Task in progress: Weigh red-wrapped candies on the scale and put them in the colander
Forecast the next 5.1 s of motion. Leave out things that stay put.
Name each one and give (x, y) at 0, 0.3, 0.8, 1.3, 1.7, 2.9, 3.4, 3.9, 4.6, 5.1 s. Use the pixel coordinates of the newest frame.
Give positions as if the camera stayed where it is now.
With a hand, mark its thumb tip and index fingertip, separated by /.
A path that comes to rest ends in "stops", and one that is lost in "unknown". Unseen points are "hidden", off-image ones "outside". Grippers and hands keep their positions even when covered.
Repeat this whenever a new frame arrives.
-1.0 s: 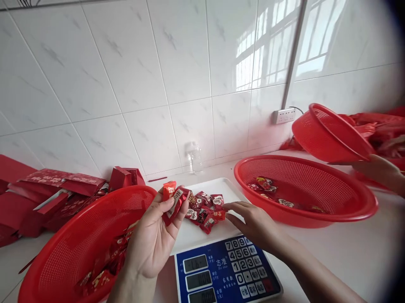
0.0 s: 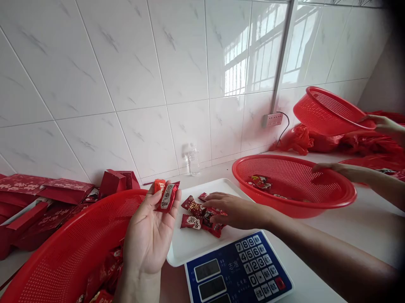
small orange-red candy: (159, 186) (161, 185) (165, 186) (166, 186) (166, 185) (171, 186) stops
dark red candy with white label: (167, 196) (170, 196) (173, 198) (174, 199) (173, 199) (178, 199) stops
few dark red wrapped candies: (213, 225) (213, 225) (213, 225) (213, 225) (213, 225) (217, 220) (216, 212) hidden hidden hidden
left hand: (160, 192)/(157, 184) (163, 192)/(160, 183) (165, 193)/(164, 183) (165, 192)/(165, 183) (165, 191)/(164, 183) (170, 191)/(171, 182) stops
right hand: (211, 220)/(201, 208) (223, 214)/(212, 207) (195, 242)/(182, 221) (222, 206)/(215, 199) (235, 208)/(225, 194) (219, 232)/(204, 214) (219, 210)/(212, 209) unknown

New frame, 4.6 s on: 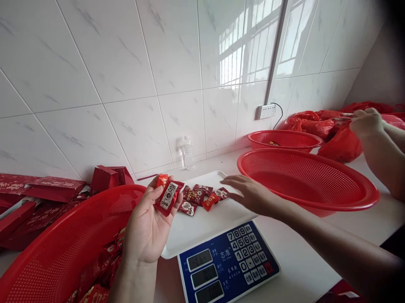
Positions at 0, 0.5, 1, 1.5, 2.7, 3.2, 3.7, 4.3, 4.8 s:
small orange-red candy: (163, 180) (163, 180) (164, 181) (166, 181) (163, 180) (165, 181) (168, 182) (172, 184) (176, 185)
dark red candy with white label: (169, 195) (169, 195) (171, 196) (172, 196) (170, 196) (171, 197) (175, 197) (182, 203) (189, 199)
orange and dark red candy pair: (215, 198) (212, 203) (244, 176) (280, 177) hidden hidden hidden hidden hidden
handful of red patterned candies: (194, 198) (194, 198) (194, 198) (194, 198) (189, 200) (188, 207) (244, 164) (273, 178) (273, 178)
left hand: (161, 187)/(162, 177) (162, 186)/(161, 176) (164, 186)/(164, 177) (165, 187)/(165, 179) (162, 187)/(162, 178) (164, 186)/(164, 177) (167, 186)/(167, 179) (171, 181)/(177, 180) (175, 183)/(180, 178)
right hand: (227, 192)/(220, 183) (216, 202)/(209, 201) (246, 178)/(243, 179) (277, 172)/(277, 177) (180, 213)/(180, 190) (190, 212)/(183, 205) (241, 170)/(236, 167) (189, 203)/(180, 185) (194, 193)/(193, 196)

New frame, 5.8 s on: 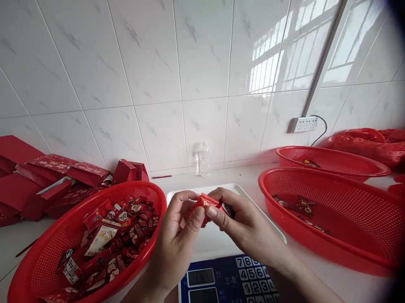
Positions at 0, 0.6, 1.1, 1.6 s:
dark red candy with white label: (227, 210) (234, 208) (233, 208) (220, 203)
left hand: (202, 207)/(203, 201) (212, 218)/(211, 231) (211, 213)/(214, 216) (207, 204)/(209, 207)
right hand: (203, 207)/(206, 218) (213, 201)/(218, 219) (212, 203)/(210, 212) (210, 201)/(200, 193)

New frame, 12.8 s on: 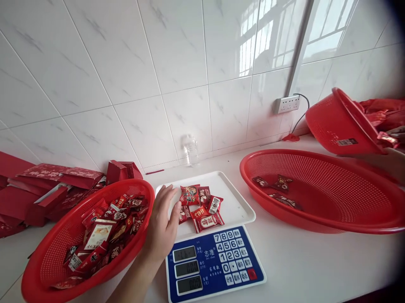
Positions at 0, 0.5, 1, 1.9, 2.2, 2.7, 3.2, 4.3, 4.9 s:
left hand: (178, 205)/(180, 190) (143, 247)/(139, 229) (143, 257)/(146, 240) (150, 252)/(155, 238) (150, 250)/(157, 237) stops

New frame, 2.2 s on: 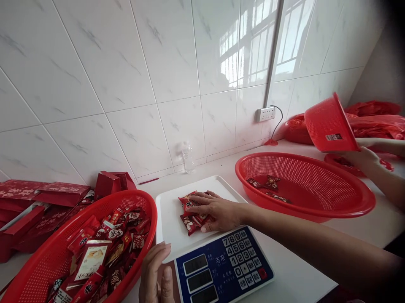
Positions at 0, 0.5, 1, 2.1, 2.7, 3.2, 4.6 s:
right hand: (201, 233)/(186, 210) (226, 214)/(214, 201) (217, 209)/(209, 201) (196, 247)/(186, 229) (202, 214)/(190, 202) (209, 210)/(200, 199) (213, 220)/(202, 203)

